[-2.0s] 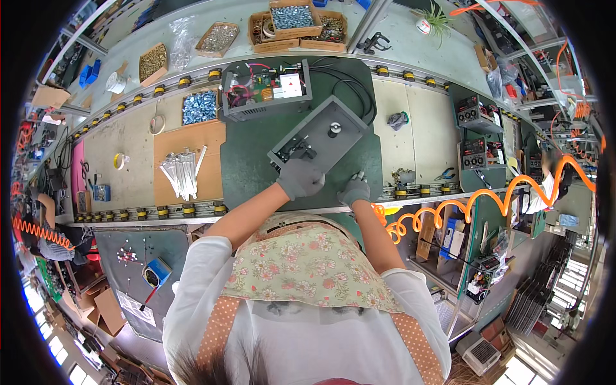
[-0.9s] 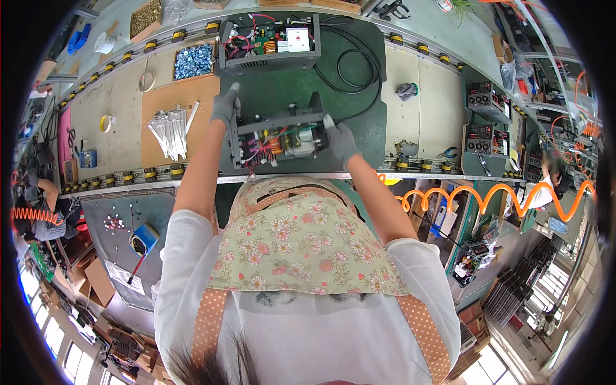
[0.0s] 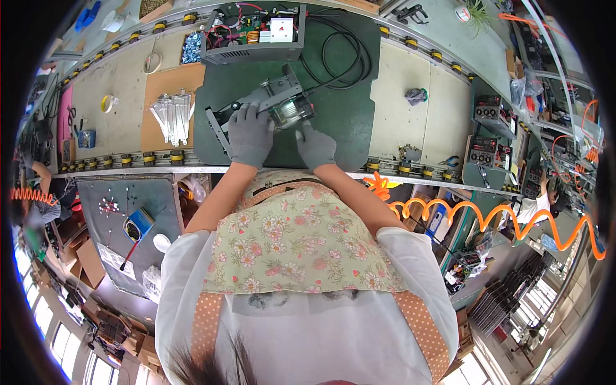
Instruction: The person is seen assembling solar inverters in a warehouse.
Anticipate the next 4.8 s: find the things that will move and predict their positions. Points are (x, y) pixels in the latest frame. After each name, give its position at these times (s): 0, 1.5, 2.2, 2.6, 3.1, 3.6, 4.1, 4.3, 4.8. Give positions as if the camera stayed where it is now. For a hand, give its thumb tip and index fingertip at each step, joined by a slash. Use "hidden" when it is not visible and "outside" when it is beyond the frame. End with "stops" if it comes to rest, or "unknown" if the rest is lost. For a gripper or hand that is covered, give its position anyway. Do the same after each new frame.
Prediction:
left hand: (269, 122)/(264, 112) (267, 119)/(270, 111) (280, 131)/(275, 123) (282, 131)/(279, 127) (263, 109)/(266, 105) (272, 109)/(271, 102) (270, 109)/(270, 103) (269, 106)/(270, 95) (286, 120)/(284, 101)
right hand: (299, 134)/(305, 125) (284, 121)/(283, 126) (288, 121)/(286, 127) (288, 124)/(288, 129) (284, 117)/(280, 104) (281, 110)/(282, 102) (284, 114)/(283, 106) (281, 112)/(283, 104) (298, 111)/(300, 104)

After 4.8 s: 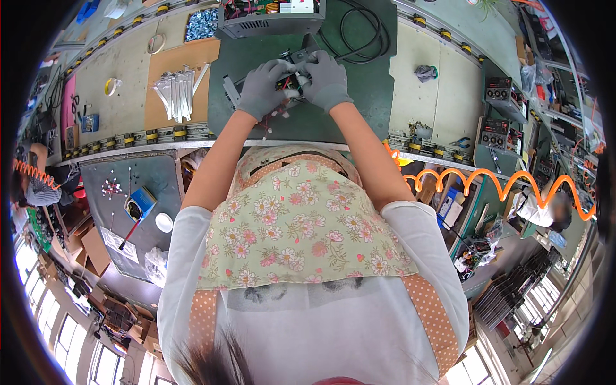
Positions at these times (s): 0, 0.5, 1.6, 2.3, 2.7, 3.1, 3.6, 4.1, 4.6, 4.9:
gray open inverter chassis: (280, 84) (282, 82) (278, 84) (273, 83) (276, 97) stops
left hand: (292, 88)/(291, 69) (292, 77)/(295, 71) (290, 74)/(288, 63) (266, 56)/(267, 49) (277, 67)/(273, 64) (285, 71)/(281, 67) (280, 75)/(295, 72) (280, 72)/(293, 71) (289, 70)/(290, 63) (287, 70)/(289, 65)
right hand: (305, 80)/(307, 73) (303, 81)/(305, 73) (308, 75)/(315, 71) (296, 62)/(289, 46) (305, 75)/(303, 68) (310, 79)/(312, 76) (322, 92)/(316, 84) (321, 91)/(317, 86) (304, 72)/(307, 67) (300, 68)/(299, 64)

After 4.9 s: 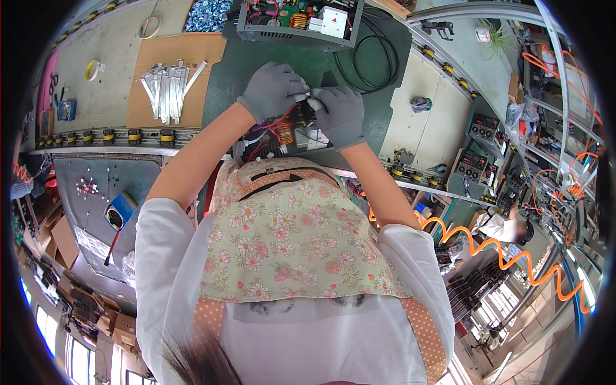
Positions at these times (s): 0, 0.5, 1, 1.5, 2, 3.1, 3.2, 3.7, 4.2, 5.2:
gray open inverter chassis: (287, 126) (285, 128) (284, 127) (284, 127) (284, 127) (287, 123) (286, 119) (280, 105) (273, 110) (265, 109)
right hand: (315, 99)/(315, 95) (319, 105)/(322, 104) (321, 103)/(326, 105) (321, 100)/(325, 102) (321, 100)/(326, 103) (321, 93)/(326, 92) (320, 86)/(324, 83) (317, 81)/(313, 64) (279, 64)/(283, 59) (288, 76)/(288, 72)

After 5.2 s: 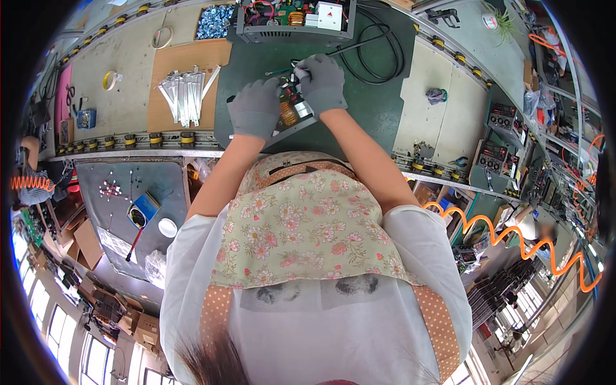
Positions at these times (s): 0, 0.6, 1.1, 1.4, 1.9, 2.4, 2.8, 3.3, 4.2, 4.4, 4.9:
gray open inverter chassis: (279, 108) (290, 110) (290, 108) (289, 107) (288, 107) (287, 106) (286, 106) (290, 107) (289, 104) (288, 110) (298, 122)
left hand: (276, 89)/(273, 83) (314, 69)/(311, 62) (307, 71)/(306, 68) (305, 71)/(306, 70) (303, 74)/(306, 68) (305, 70)/(302, 66) (309, 70)/(308, 63) (310, 76)/(313, 68) (311, 72)/(307, 69) (316, 79)/(313, 75) (240, 20)/(220, 7)
right hand: (299, 75)/(298, 71) (325, 77)/(334, 73) (323, 79)/(330, 76) (322, 77)/(328, 74) (321, 78)/(327, 75) (321, 78)/(328, 76) (323, 78)/(329, 76) (320, 78)/(329, 66) (322, 79)/(329, 71) (328, 88)/(336, 73) (344, 92)/(354, 81)

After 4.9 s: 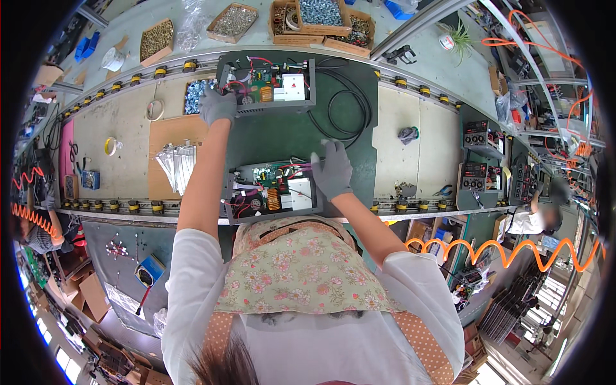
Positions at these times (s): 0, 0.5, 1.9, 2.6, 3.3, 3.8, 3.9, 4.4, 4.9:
gray open inverter chassis: (268, 86) (272, 119) (278, 117) (279, 115) (276, 108) (274, 110) (272, 109) (272, 111) (271, 114)
left hand: (219, 96)/(201, 85) (228, 137)/(222, 121) (241, 140)/(231, 119) (274, 118)/(270, 100) (306, 91)/(297, 85) (303, 102)/(294, 92) (301, 102)/(290, 95) (293, 102)/(278, 104) (296, 107)/(284, 107)
right hand: (315, 154)/(322, 142) (315, 118)/(317, 113) (306, 95)/(310, 86) (303, 88)/(301, 78) (298, 80)/(298, 64) (300, 88)/(300, 65) (301, 91)/(304, 69) (316, 117)/(319, 112) (310, 111)/(319, 111)

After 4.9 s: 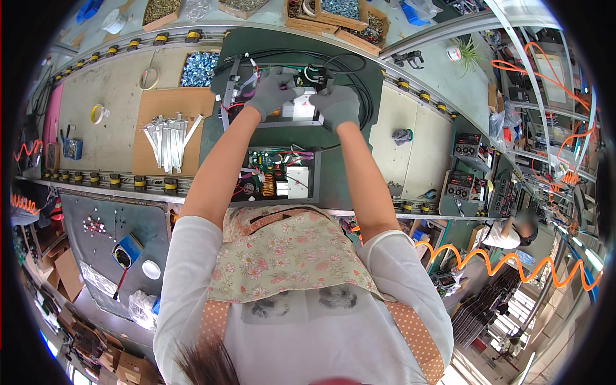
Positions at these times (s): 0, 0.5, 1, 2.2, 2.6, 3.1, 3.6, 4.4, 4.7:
left hand: (303, 93)/(291, 91) (307, 91)/(300, 82) (300, 90)/(295, 82) (296, 72)/(293, 69) (295, 72)/(294, 68) stops
right hand: (317, 100)/(324, 101) (314, 66)/(316, 64) (303, 72)/(307, 71) (304, 75)/(307, 71) (301, 76)/(303, 73) (302, 75)/(309, 72) (314, 79)/(316, 77) stops

